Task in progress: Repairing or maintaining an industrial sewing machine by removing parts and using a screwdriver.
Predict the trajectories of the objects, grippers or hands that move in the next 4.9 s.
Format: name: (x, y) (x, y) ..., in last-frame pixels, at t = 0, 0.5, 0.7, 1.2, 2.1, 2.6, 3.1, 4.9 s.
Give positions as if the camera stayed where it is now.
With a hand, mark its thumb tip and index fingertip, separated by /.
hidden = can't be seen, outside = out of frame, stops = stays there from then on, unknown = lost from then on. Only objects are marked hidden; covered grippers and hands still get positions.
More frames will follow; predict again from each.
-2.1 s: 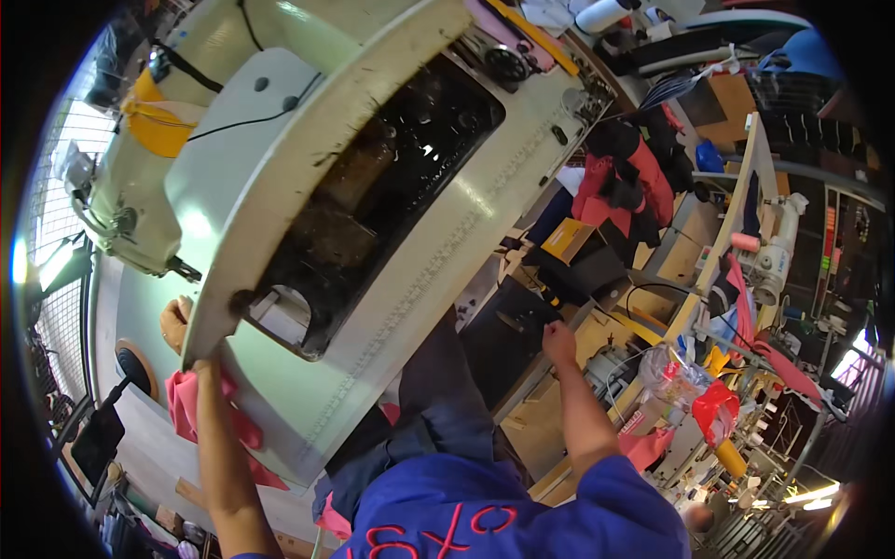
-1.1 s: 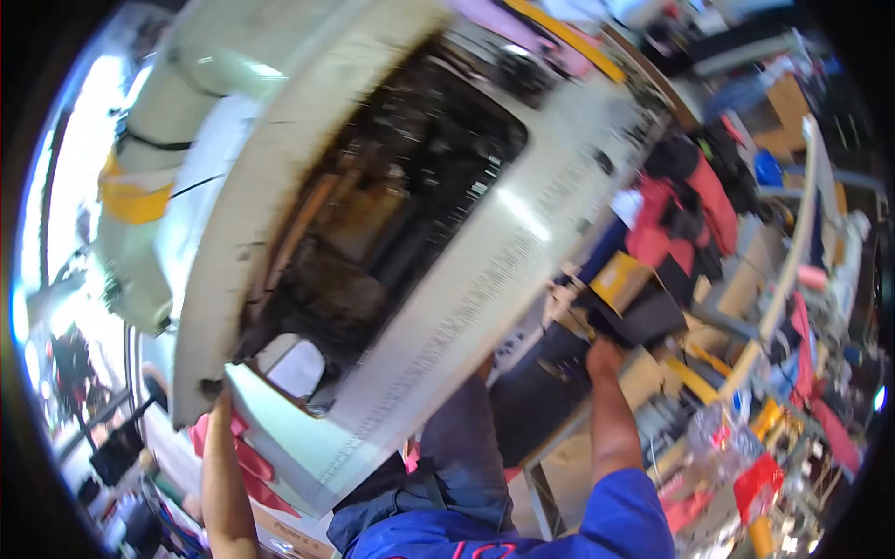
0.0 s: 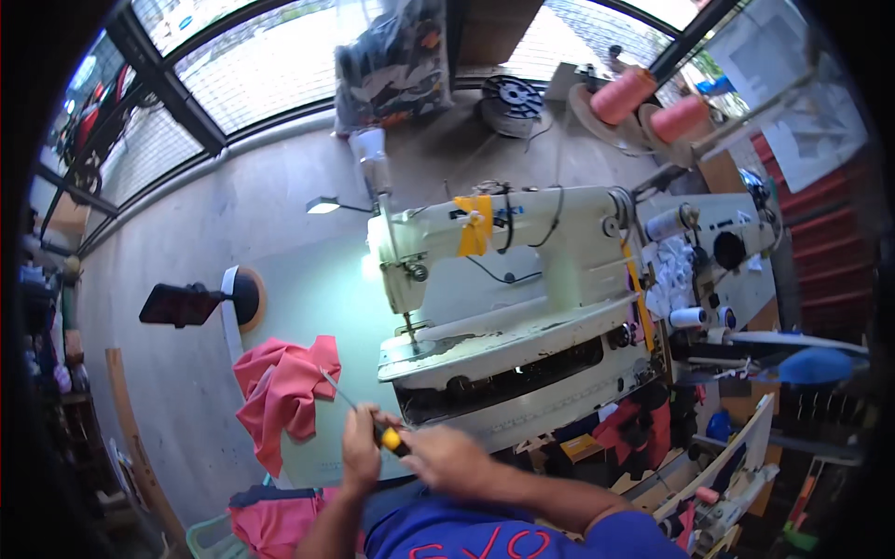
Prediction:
yellow and black screwdriver: (378, 426) (336, 297) (337, 298) (337, 299) (360, 324) (359, 322) hidden (360, 323)
sewing machine handwheel: (624, 210) (641, 217) (645, 215) stops
left hand: (359, 407)/(378, 412) (345, 293)/(332, 279) (344, 296)/(333, 283) (345, 299)/(335, 286) (348, 310)/(338, 294) (350, 310)/(339, 295) unknown
right hand: (413, 460)/(406, 435) (637, 192)/(644, 199) (638, 185)/(629, 199) (644, 192)/(635, 195) (651, 197)/(642, 203) (660, 205)/(647, 208) (661, 207)/(645, 210) (639, 193)/(633, 208)

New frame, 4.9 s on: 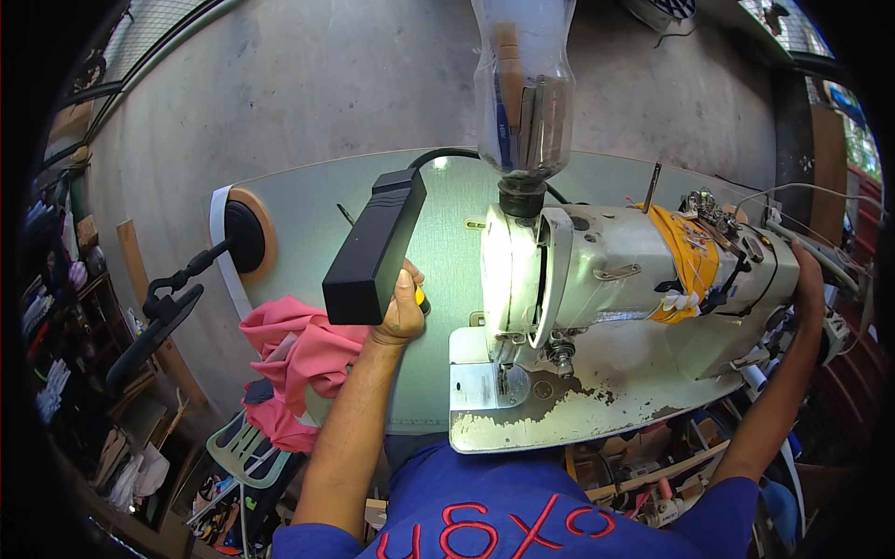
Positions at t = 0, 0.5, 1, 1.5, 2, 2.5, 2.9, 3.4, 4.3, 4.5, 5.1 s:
yellow and black screwdriver: (418, 295) (419, 295) (418, 295) (419, 294) (418, 294) (409, 282) (401, 273) (392, 261) (464, 431) (486, 423) (509, 409)
sewing machine handwheel: (794, 278) (799, 285) (795, 280) (796, 279) (796, 279) (795, 280) (794, 278) (791, 282) (792, 302) stops
right hand: (796, 238)/(779, 241) (804, 290)/(790, 270) (800, 299)/(792, 278) (796, 299)/(784, 278) (797, 298)/(783, 277) (796, 298)/(784, 278) (792, 298)/(787, 279) (809, 325)/(791, 291) (468, 459)/(466, 432) (491, 442)/(487, 421) (518, 416)/(509, 424)

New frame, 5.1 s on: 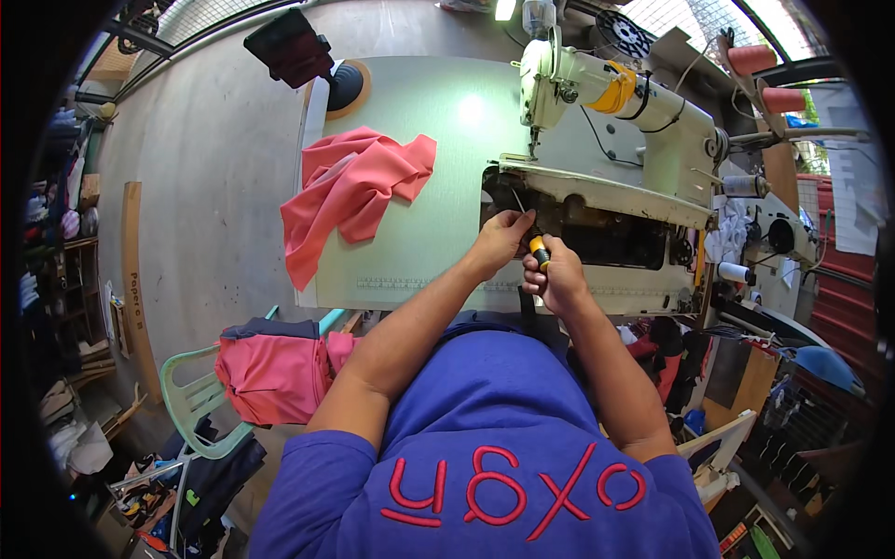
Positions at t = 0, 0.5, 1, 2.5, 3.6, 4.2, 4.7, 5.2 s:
yellow and black screwdriver: (534, 238) (535, 237) (535, 235) (527, 210) (527, 209) (540, 227) (527, 247) (523, 255)
left hand: (532, 211)/(534, 225) (534, 211)/(534, 225) (536, 207)/(534, 224) (542, 204)/(539, 228) (539, 203)/(556, 218) (501, 202)/(503, 203) (499, 201)/(500, 194) (498, 200)/(498, 191)
right hand: (544, 235)/(536, 248) (547, 236)/(537, 248) (546, 235)/(537, 245) (532, 225)/(542, 227) (526, 229)/(540, 232) (536, 214)/(530, 227) (520, 225)/(517, 235) (514, 230)/(506, 232)

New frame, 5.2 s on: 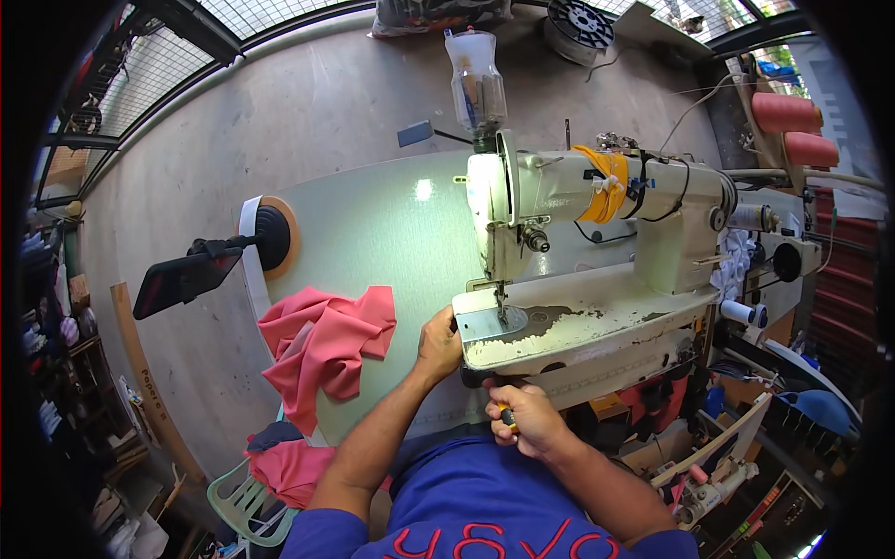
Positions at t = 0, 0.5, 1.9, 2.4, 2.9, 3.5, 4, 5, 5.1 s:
yellow and black screwdriver: (505, 414) (506, 417) (502, 394) (501, 393) (500, 401) (501, 396) (494, 392) (498, 404) (498, 403)
right hand: (493, 390)/(486, 387) (493, 395)/(485, 390) (494, 397)/(497, 419) (490, 398)/(491, 410) (490, 405)/(491, 406) (490, 398)/(490, 399) (486, 396)/(486, 396) (486, 400)/(488, 401) (487, 401)/(490, 404)

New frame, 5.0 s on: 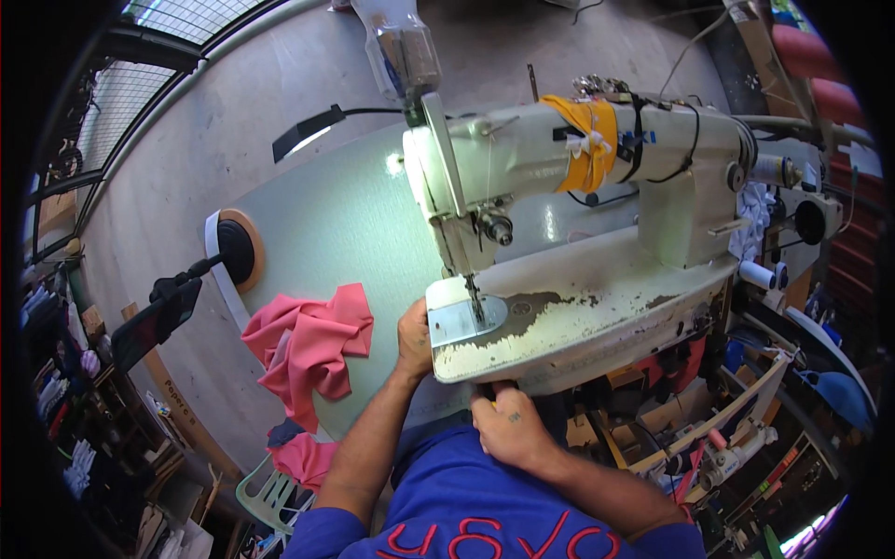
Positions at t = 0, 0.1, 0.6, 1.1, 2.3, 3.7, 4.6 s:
yellow and black screwdriver: (489, 397) (488, 396) (495, 413) (499, 420) (500, 421) (495, 432) (497, 433)
left hand: (459, 320)/(450, 298) (458, 320)/(450, 300) (465, 329)/(453, 303) (466, 329)/(454, 305) (466, 330)/(455, 308) (465, 326)/(456, 304) (474, 332)/(459, 304)
right hand: (474, 396)/(480, 393) (475, 397)/(481, 397) (480, 408)/(485, 420) (481, 412)/(486, 427) (480, 414)/(487, 431) (491, 407)/(474, 406) (478, 402)/(477, 408)

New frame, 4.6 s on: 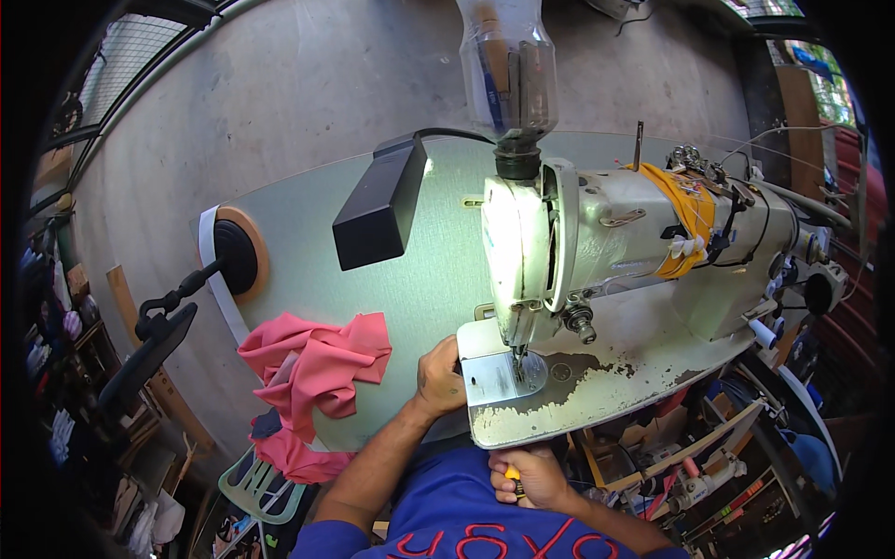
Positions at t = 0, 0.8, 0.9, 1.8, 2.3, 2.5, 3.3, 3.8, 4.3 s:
yellow and black screwdriver: (513, 477) (517, 472) (520, 469) (361, 331) (381, 244) (381, 247) (398, 270) (398, 271) (386, 255)
right hand: (496, 445)/(494, 451) (495, 452)/(512, 464) (497, 448)/(516, 462) (657, 391)/(653, 378) (790, 207)/(776, 202) (790, 212)/(774, 201) (779, 188)/(769, 199) (796, 216)/(777, 208) (784, 191)/(768, 192)

